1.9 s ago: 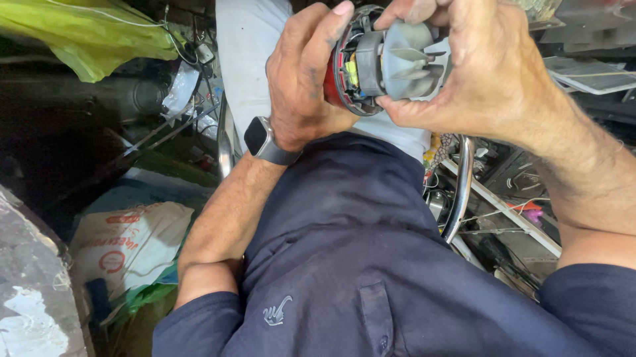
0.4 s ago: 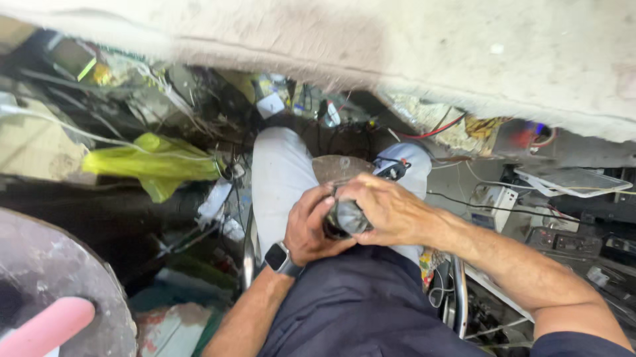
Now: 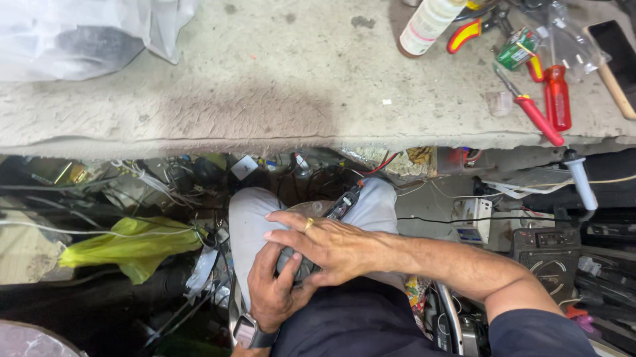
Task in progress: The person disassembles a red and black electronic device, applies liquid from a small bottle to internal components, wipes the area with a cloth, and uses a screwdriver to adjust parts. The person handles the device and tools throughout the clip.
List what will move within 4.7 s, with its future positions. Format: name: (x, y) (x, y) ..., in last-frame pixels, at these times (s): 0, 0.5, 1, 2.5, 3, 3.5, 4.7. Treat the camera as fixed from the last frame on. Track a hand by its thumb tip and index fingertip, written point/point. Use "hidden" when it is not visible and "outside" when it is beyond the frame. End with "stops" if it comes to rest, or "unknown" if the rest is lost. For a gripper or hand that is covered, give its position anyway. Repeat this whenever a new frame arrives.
red and black hair dryer body with grey fan: (296, 264) (299, 260) (305, 257) (285, 249) (284, 244) (293, 247) (315, 240)
left hand: (319, 274)/(298, 254) (318, 271)/(297, 257) (322, 262)/(302, 251) (312, 255)/(280, 235) (312, 256)/(279, 231) (315, 258)/(286, 237) (323, 256)/(314, 231)
right hand: (311, 285)/(275, 232) (421, 18)/outside (593, 27)/(624, 14) unknown

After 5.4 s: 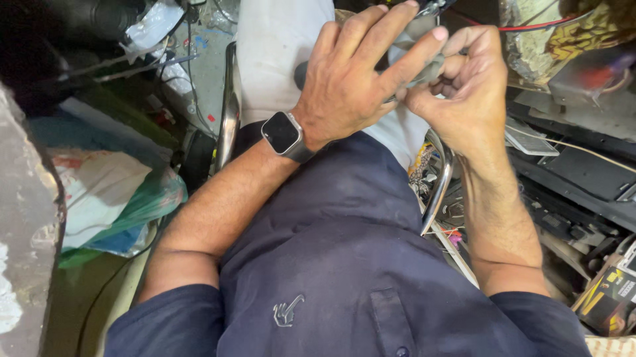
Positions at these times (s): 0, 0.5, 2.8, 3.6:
red and black hair dryer body with grey fan: (409, 60) (385, 58) (401, 46) (404, 52)
left hand: (391, 83)/(432, 37) (386, 90)/(419, 31) (381, 86)/(429, 17) (379, 90)/(427, 26)
right hand: (408, 86)/(446, 53) (383, 90)/(418, 62) unknown

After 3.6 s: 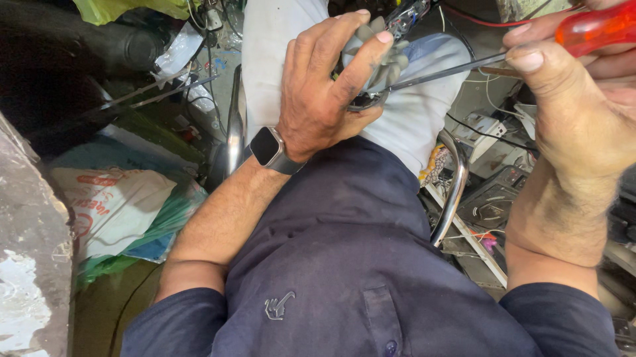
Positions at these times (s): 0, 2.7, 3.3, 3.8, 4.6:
long screwdriver with translucent red handle: (556, 42) hidden (528, 85) (523, 73) (542, 74)
left hand: (360, 100)/(380, 43) (364, 107)/(385, 53) (360, 103)/(383, 52) (364, 106)/(387, 53) (372, 98)/(379, 45)

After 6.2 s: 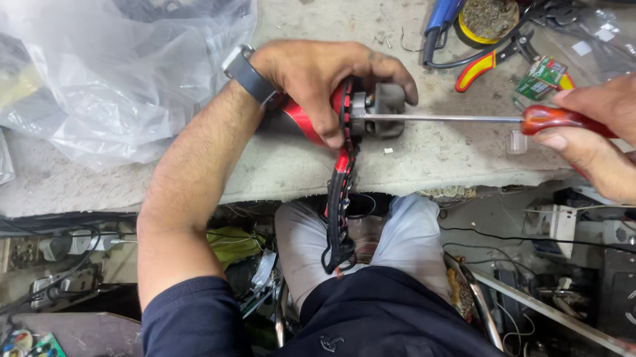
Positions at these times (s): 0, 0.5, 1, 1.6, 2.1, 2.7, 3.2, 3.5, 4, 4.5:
red and black hair dryer body with grey fan: (336, 112) (333, 129) (329, 131) (332, 131) (333, 133) stops
long screwdriver with translucent red handle: (525, 120) (484, 181) (494, 161) (508, 175) (520, 163) (505, 187) (516, 170) (518, 180) (518, 177) (517, 186)
left hand: (340, 152)/(424, 106) (321, 160)/(403, 125) (317, 164)/(398, 122) (316, 168)/(411, 121) (322, 171)/(420, 124) (317, 173)/(413, 126) (322, 174)/(412, 126) stops
right hand: (542, 141)/(554, 110) (500, 213)/(502, 188) (490, 182)/(505, 161) (510, 194)/(527, 176) (514, 182)/(525, 173) (516, 221)/(536, 177) (517, 189)/(538, 173) (515, 202)/(541, 181) (527, 188)/(535, 180) (523, 212)/(545, 193)

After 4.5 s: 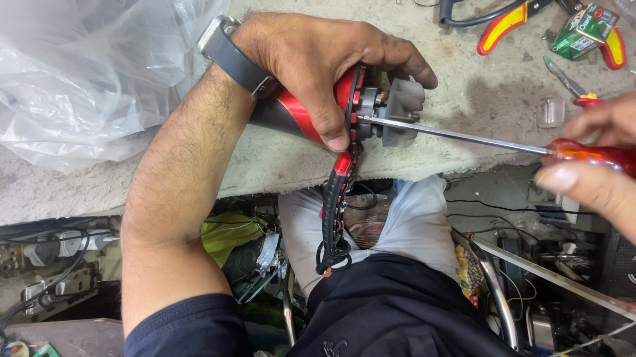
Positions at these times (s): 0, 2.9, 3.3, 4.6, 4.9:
red and black hair dryer body with grey fan: (346, 102) (269, 140) (275, 115) (267, 102) (265, 102)
long screwdriver with translucent red handle: (549, 152) (462, 53) stops
left hand: (332, 154)/(435, 83) (316, 141)/(245, 166) (303, 131)/(237, 83) (329, 141)/(193, 46) (329, 145)/(188, 53)

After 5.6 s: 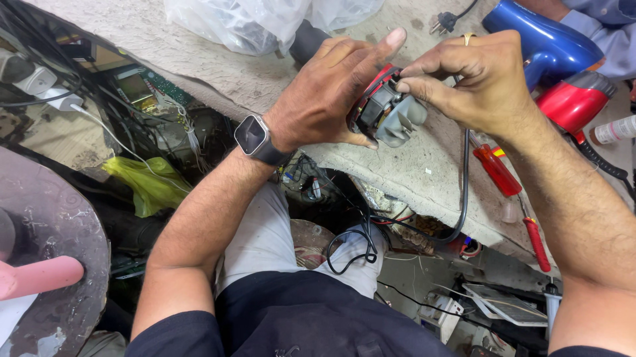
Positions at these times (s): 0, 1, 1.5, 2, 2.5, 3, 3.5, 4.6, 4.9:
red and black hair dryer body with grey fan: (370, 97) (370, 109) (367, 111) (364, 111) (367, 114) (367, 113) (367, 113) (357, 111) (360, 108)
long screwdriver with translucent red handle: (482, 151) (478, 153) (567, 220) (493, 216) (493, 207) (494, 204) (491, 199) (453, 205) (460, 202)
left hand: (371, 154)/(388, 33) (370, 153)/(387, 69) (362, 155)/(392, 75) (362, 156)/(391, 77) (363, 159)/(392, 79) (366, 159)/(392, 79) (364, 160)/(392, 77) (352, 172)/(389, 84) (378, 188)/(403, 83)
right hand: (405, 83)/(413, 77) (478, 149)/(495, 135) (558, 221)/(567, 210) (494, 230)/(517, 209) (492, 223)/(511, 198) (494, 220)/(510, 198) (494, 215)/(511, 198) (465, 217)/(465, 213) (468, 222)/(471, 218)

